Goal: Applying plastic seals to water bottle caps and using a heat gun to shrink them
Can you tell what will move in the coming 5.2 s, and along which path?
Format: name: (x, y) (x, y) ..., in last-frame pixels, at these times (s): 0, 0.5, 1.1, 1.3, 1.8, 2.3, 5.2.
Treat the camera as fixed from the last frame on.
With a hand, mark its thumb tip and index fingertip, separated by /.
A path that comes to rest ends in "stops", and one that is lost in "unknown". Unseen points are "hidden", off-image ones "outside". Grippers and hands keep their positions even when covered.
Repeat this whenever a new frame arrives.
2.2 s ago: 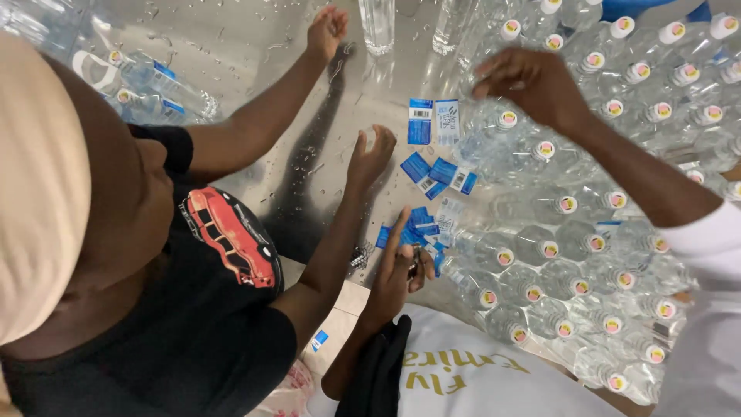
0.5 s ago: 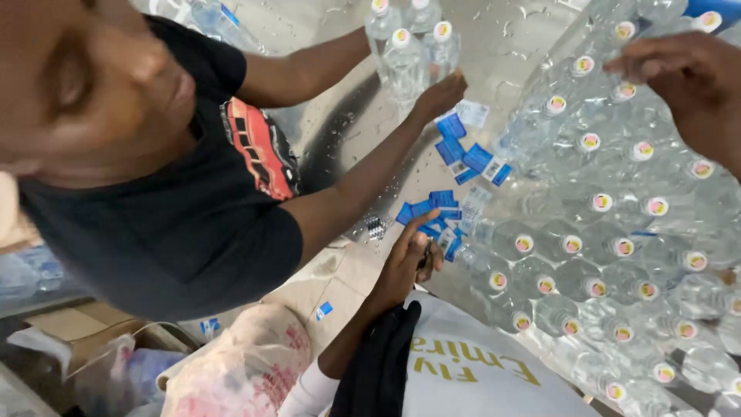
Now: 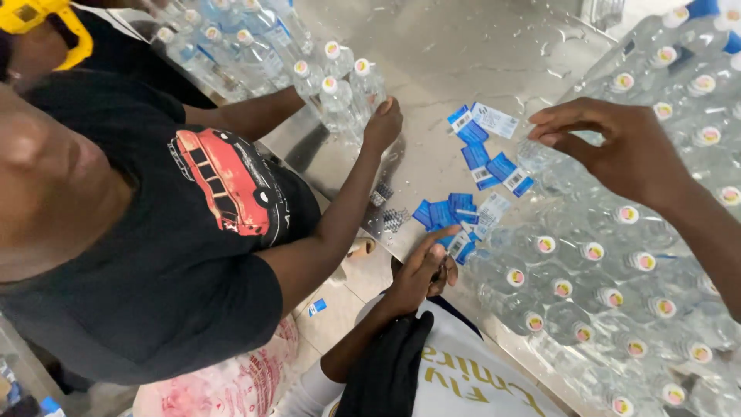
stack of plastic cap seals: (438, 273) (383, 264) (375, 235) (375, 220) (384, 212) (367, 195) (333, 175)
clear plastic cap seal: (531, 137) (355, 73) (341, 68) (345, 83) (350, 85) (328, 75) (328, 75)
left hand: (439, 246)/(459, 229) (374, 246)/(400, 230) (364, 220)/(389, 210) (366, 204)/(393, 195) (377, 194)/(398, 184) (349, 180)/(372, 163) (309, 163)/(333, 146)
right hand: (545, 142)/(535, 121) (345, 65)/(342, 58) (331, 56)/(326, 55) (334, 62)/(328, 61) (336, 86)/(330, 64) (335, 107)/(323, 80) unknown

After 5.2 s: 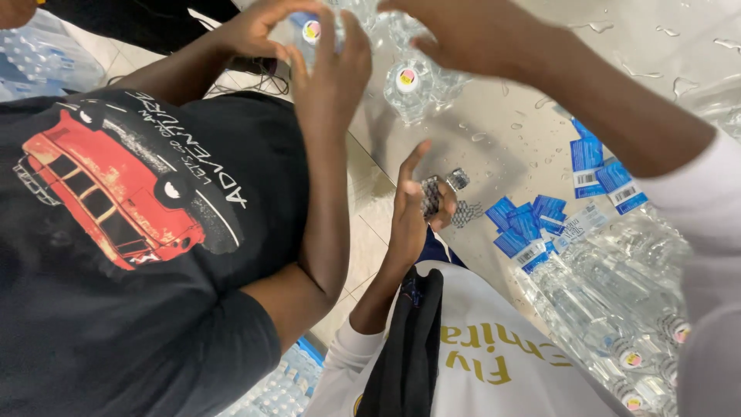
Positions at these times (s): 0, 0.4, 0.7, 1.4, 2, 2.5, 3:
stack of plastic cap seals: (431, 197) (443, 198) (432, 190) (426, 205) (440, 218) (459, 243) (486, 314)
clear plastic cap seal: hidden (437, 177) (424, 105) (408, 64) (404, 60) stops
left hand: (407, 186)/(429, 144) (419, 176)/(444, 136) (414, 169)/(430, 129) (411, 185)/(430, 155) (427, 203)/(449, 178) (454, 221)/(482, 203) (501, 298)/(526, 299)

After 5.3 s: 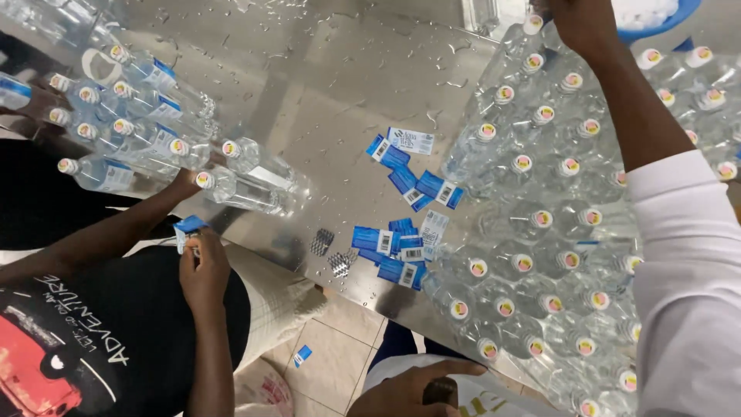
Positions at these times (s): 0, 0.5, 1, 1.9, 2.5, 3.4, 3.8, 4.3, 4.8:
stack of plastic cap seals: (440, 393) (445, 380) (429, 374) (417, 321) (457, 308) (430, 312) (435, 302) (440, 294) (474, 299)
clear plastic cap seal: hidden hidden hidden hidden (492, 282) (574, 1) (577, 13) (590, 11) (613, 7)
left hand: (181, 252)/(192, 234) (468, 394)/(482, 353) (460, 380)/(464, 346) (411, 314)/(426, 277) (454, 301)/(453, 239) (421, 295)/(443, 266) (430, 288)/(451, 263) (428, 279)/(444, 245) (471, 286)/(467, 236)

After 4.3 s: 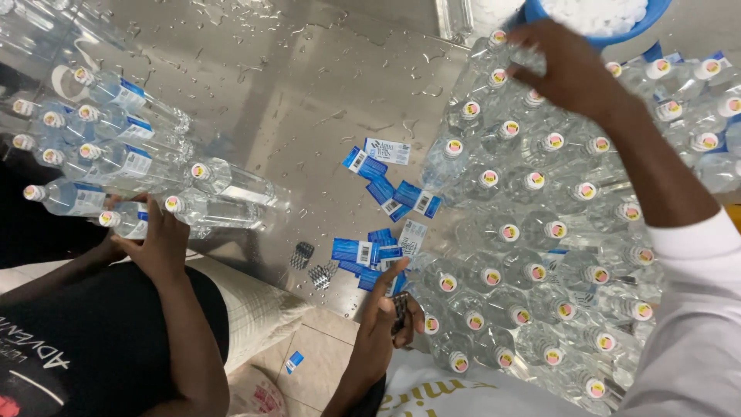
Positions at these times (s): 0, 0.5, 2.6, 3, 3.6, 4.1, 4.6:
stack of plastic cap seals: (399, 312) (428, 318) (404, 317) (408, 310) (407, 313) (423, 304) (467, 329)
clear plastic cap seal: hidden (427, 295) hidden hidden hidden (564, 58) (564, 58)
left hand: (386, 298)/(406, 261) (423, 307)/(425, 253) (396, 292)/(432, 277) (400, 284)/(436, 271) (400, 286)/(438, 273) (407, 285)/(434, 253) (466, 320)/(470, 264)
right hand: (510, 71)/(511, 42) (431, 308)/(415, 286) unknown

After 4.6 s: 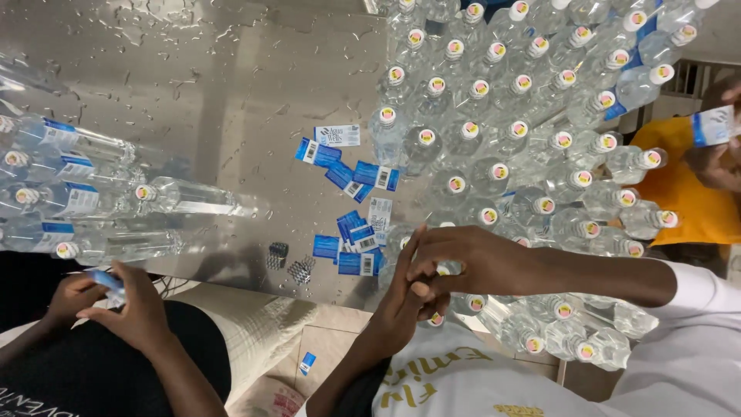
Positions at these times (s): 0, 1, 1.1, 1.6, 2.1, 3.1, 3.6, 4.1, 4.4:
stack of plastic cap seals: (424, 290) (399, 290) (396, 289) (396, 289) (410, 287) (420, 279) (421, 278) (424, 281) (434, 276)
clear plastic cap seal: (417, 272) outside outside (516, 8) hidden hidden hidden hidden hidden
left hand: (418, 281)/(419, 229) (393, 276)/(419, 267) (391, 277)/(417, 267) (388, 272)/(414, 268) (392, 278)/(410, 237) (410, 263)/(435, 241) (413, 264)/(438, 244) (409, 265)/(424, 228) (416, 267)/(423, 223)
right hand: (423, 293)/(411, 278) outside outside (516, 19)/(522, 18) (438, 196)/(426, 172) unknown

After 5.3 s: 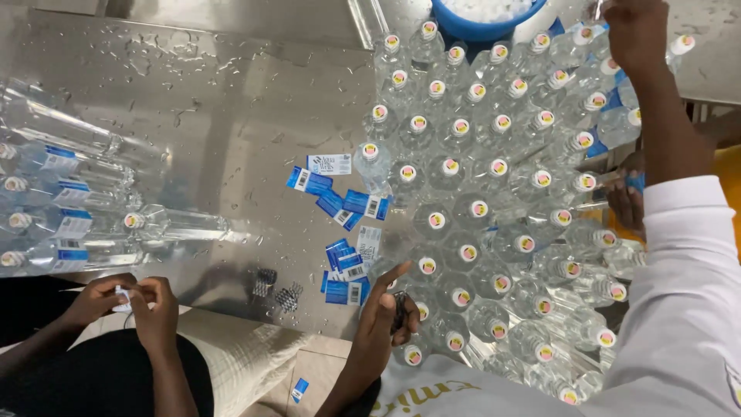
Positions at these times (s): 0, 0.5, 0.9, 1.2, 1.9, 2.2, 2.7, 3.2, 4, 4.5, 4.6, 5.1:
stack of plastic cap seals: (398, 310) (395, 308) (397, 308) (405, 301) (418, 314) (407, 311) (410, 310) (434, 320) (421, 322) (409, 309) (410, 306) (411, 300)
clear plastic cap seal: (597, 14) (582, 35) (583, 34) hidden hidden hidden hidden hidden hidden hidden hidden hidden
clear plastic cap seal: hidden hidden hidden hidden (469, 241) (638, 85) (641, 112) (652, 107) hidden hidden hidden hidden
clear plastic cap seal: hidden hidden hidden hidden hidden hidden hidden hidden (547, 113) (604, 53) stops
left hand: (388, 296)/(410, 267) (383, 292)/(407, 265) (384, 292)/(403, 262) (385, 287)/(403, 246) (428, 304)/(434, 263) (408, 296)/(423, 268) (410, 295)/(425, 269) (423, 308)/(444, 268) (418, 312)/(435, 271) (405, 297)/(425, 263) (403, 293)/(424, 260) (405, 287)/(424, 256)
right hand: (617, 7)/(624, 13) (573, 34)/(585, 37) (574, 49)/(586, 20) (436, 263)/(417, 221) (465, 257)/(450, 235) (649, 83)/(641, 75) (638, 121)/(650, 119) (489, 269)/(474, 236) (565, 115)/(549, 115) (609, 50)/(613, 50) (601, 57)/(611, 56) (608, 58)/(616, 37)

